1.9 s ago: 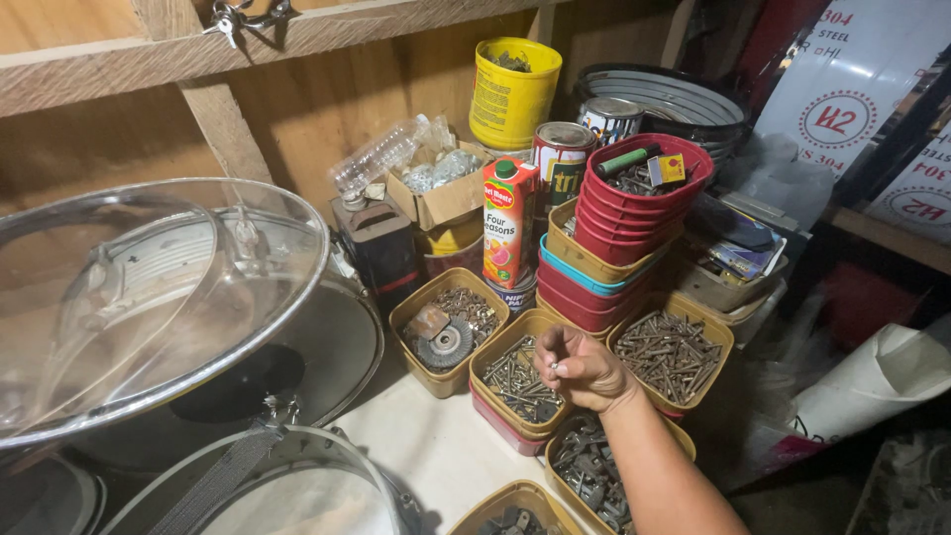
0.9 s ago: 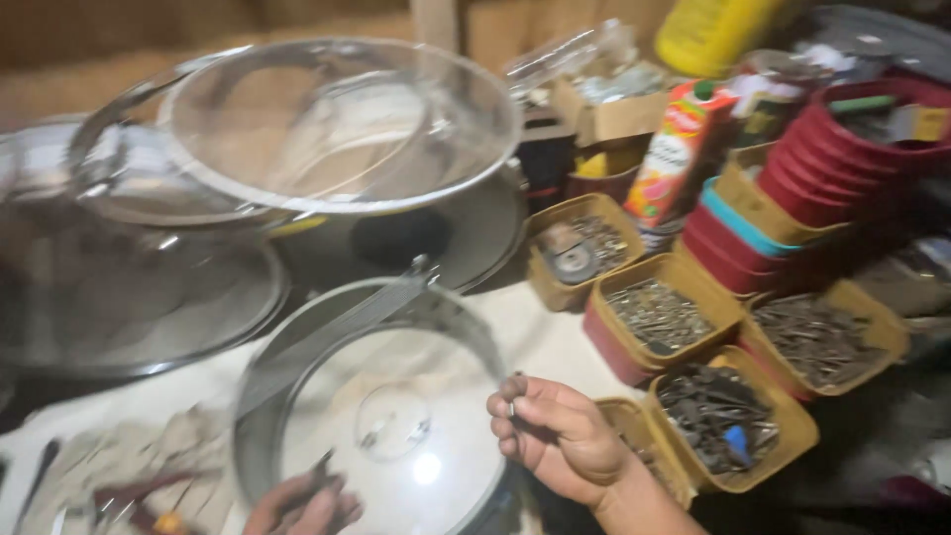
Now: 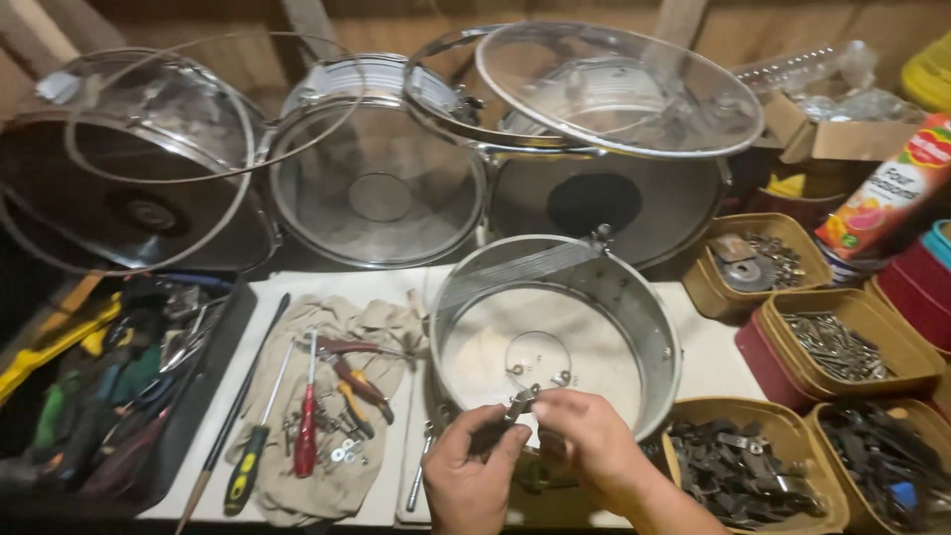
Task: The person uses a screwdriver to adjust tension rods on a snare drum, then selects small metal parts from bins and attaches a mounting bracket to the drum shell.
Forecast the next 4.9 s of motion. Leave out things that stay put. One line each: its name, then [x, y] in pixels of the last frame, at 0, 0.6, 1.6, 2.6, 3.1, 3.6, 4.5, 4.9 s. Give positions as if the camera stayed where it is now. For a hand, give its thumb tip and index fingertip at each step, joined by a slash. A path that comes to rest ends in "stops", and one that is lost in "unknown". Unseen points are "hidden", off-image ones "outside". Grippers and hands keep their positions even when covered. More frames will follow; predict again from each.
small metal mounting bracket: [519, 406] [462, 498] [445, 493] [447, 483] [439, 484] stops
chrome L-shaped socket wrench: [421, 465] [421, 465] [421, 465] [415, 455] [372, 455] stops
left hand: [524, 428]/[501, 410] [448, 512]/[452, 505] [351, 513]/[335, 488] [409, 490]/[402, 484] [425, 487]/[429, 476] [429, 475]/[424, 490] [429, 475]/[430, 483] [422, 484]/[427, 474]
right hand: [532, 408]/[538, 419] [456, 479]/[479, 503] [446, 486]/[462, 504] [446, 479]/[451, 490] stops

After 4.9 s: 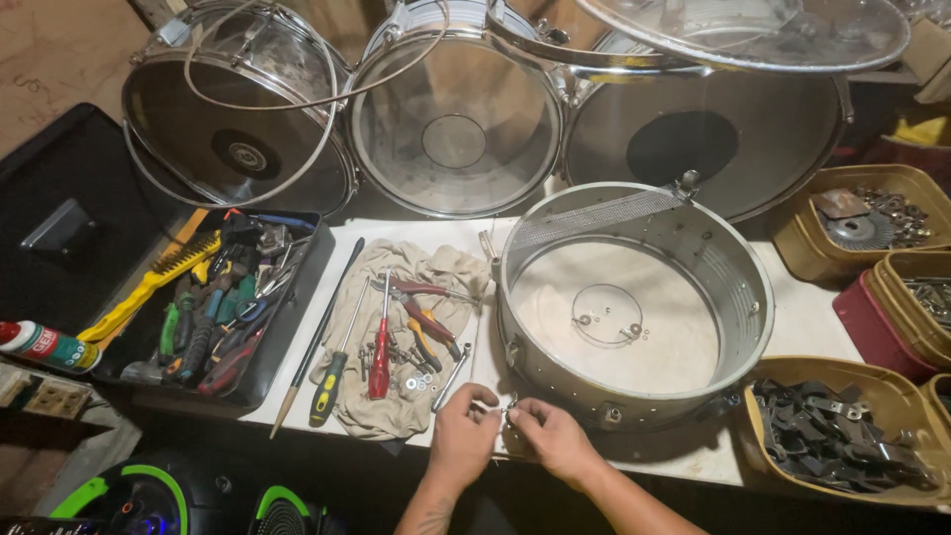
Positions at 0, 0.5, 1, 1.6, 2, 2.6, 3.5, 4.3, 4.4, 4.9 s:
small metal mounting bracket: [508, 413] [509, 412] [515, 414] [531, 424] [531, 425] [530, 427] [521, 430] stops
small silver screw: [489, 410] [490, 396] hidden hidden hidden [469, 427] [493, 424] [502, 422] [502, 422] hidden
left hand: [493, 415]/[497, 406] [493, 406]/[496, 392] [472, 406]/[468, 375] [508, 446]/[514, 433] [522, 439]/[517, 432] [483, 421]/[494, 411] [507, 423]/[510, 417] stops
right hand: [512, 412]/[515, 426] [510, 415]/[517, 429] [514, 414]/[518, 428] [534, 401]/[506, 413] [532, 405]/[527, 416] [527, 407]/[521, 430] [520, 415]/[512, 425] stops

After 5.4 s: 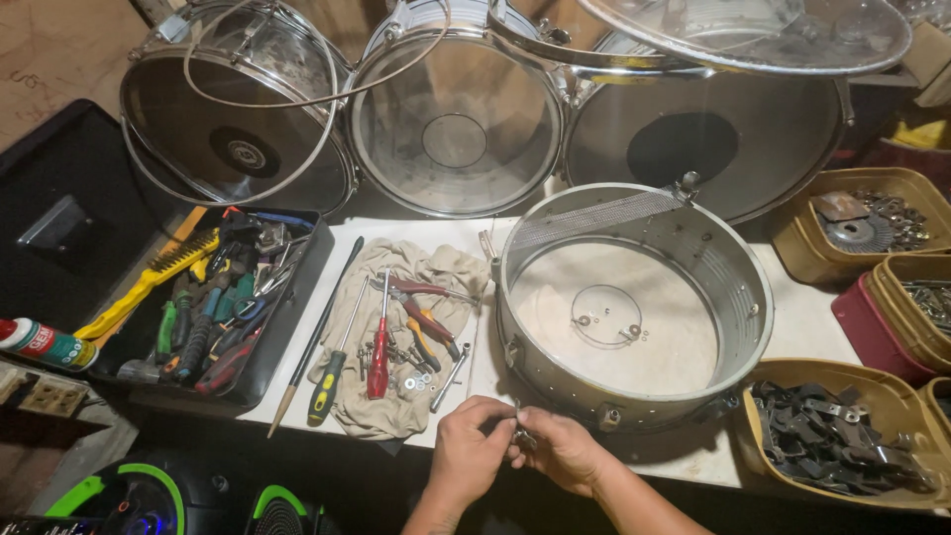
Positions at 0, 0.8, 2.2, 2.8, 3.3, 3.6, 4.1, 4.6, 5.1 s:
left hand: [509, 420]/[517, 417] [508, 423]/[513, 420] [509, 428]/[513, 425] [507, 425]/[508, 432] [506, 423]/[510, 433] [506, 428]/[510, 423] [505, 431]/[503, 427] stops
right hand: [517, 415]/[511, 428] [518, 415]/[511, 428] [516, 420]/[517, 432] [514, 421]/[515, 431] [514, 422]/[515, 428] [513, 422]/[517, 431] [508, 429]/[514, 435] stops

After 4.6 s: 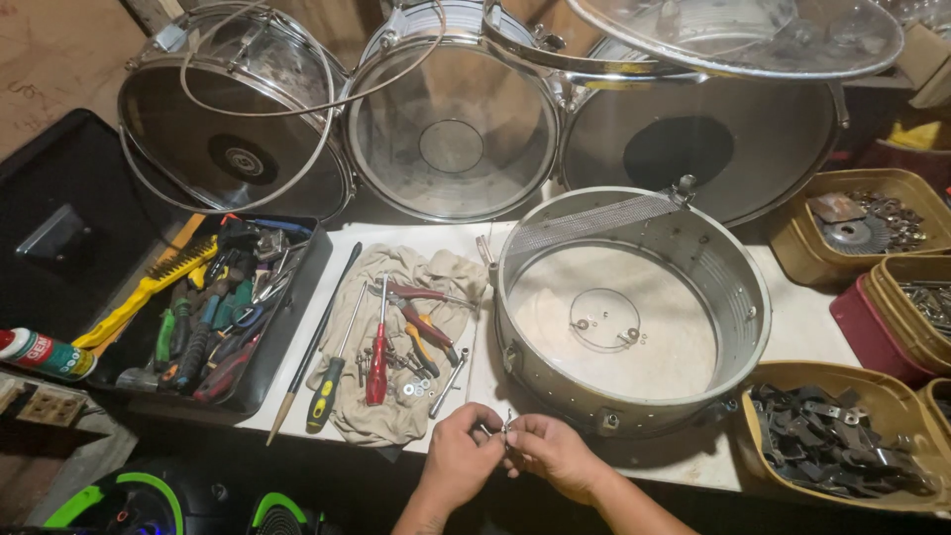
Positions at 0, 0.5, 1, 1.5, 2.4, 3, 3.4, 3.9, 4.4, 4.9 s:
small metal mounting bracket: [508, 435] [507, 437] [508, 437] [521, 431] [510, 426] [508, 426] [508, 426] [515, 413] stops
left hand: [499, 437]/[500, 432] [499, 432]/[499, 436] [500, 435]/[497, 440] [480, 437]/[485, 435] [510, 436]/[501, 441] [507, 439]/[499, 440] [512, 431]/[501, 434] stops
right hand: [505, 437]/[513, 443] [504, 437]/[515, 445] [506, 439]/[515, 447] [519, 418]/[491, 434] [513, 423]/[518, 433] [512, 424]/[515, 430] [519, 421]/[516, 423] [526, 416]/[524, 425] [535, 406]/[525, 409] [537, 448]/[527, 403]

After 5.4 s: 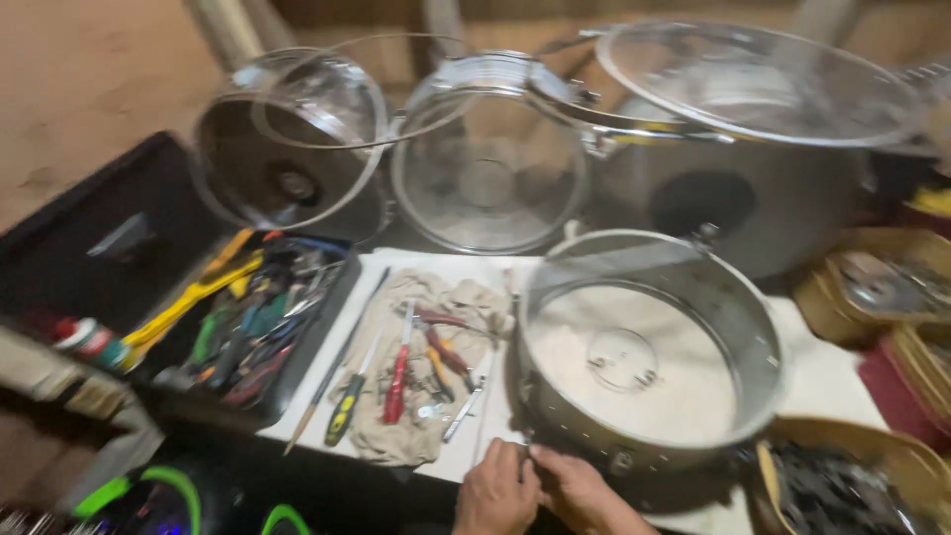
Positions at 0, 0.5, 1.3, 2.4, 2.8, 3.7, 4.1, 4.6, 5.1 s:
small metal mounting bracket: [526, 447] [527, 448] [531, 463] [528, 455] [529, 452] [533, 455] [534, 461] [541, 460] [544, 461]
left hand: [528, 463]/[521, 462] [530, 454]/[526, 451] [520, 461]/[517, 465] [527, 465]/[527, 461] [527, 451]/[514, 468] [533, 455]/[527, 439] [525, 466]/[521, 466] [477, 450]/[477, 442] [493, 470]/[497, 459]
right hand: [532, 449]/[530, 456] [532, 447]/[524, 451] [531, 447]/[527, 454] [531, 445]/[519, 451] [529, 448]/[522, 454] [530, 450]/[525, 458] [535, 445]/[525, 454] [542, 442]/[507, 460] [545, 442]/[509, 456]

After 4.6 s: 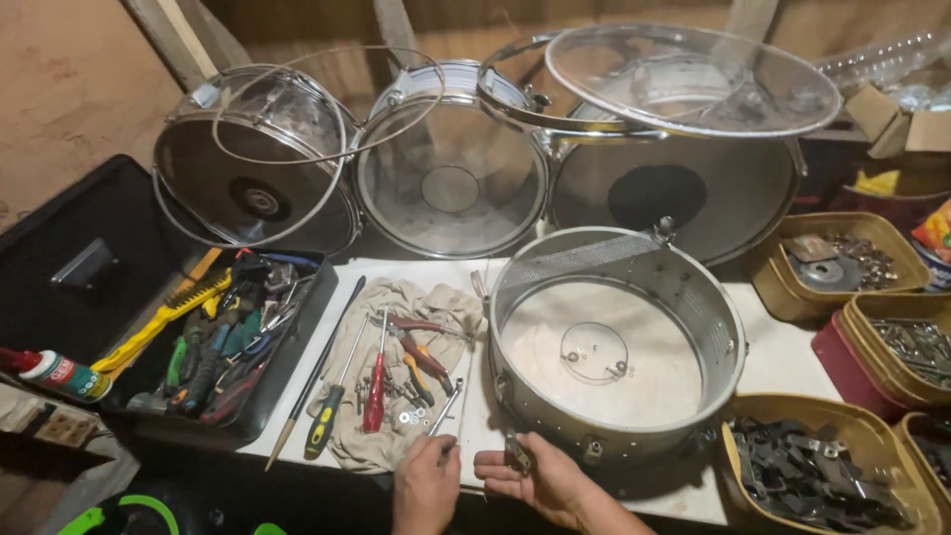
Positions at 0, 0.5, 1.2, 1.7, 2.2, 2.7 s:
left hand: [454, 449]/[454, 441] [470, 467]/[474, 456] [509, 462]/[501, 468] [505, 459]/[509, 455] stops
right hand: [517, 436]/[484, 457] [520, 436]/[486, 452] [515, 438]/[502, 449] stops

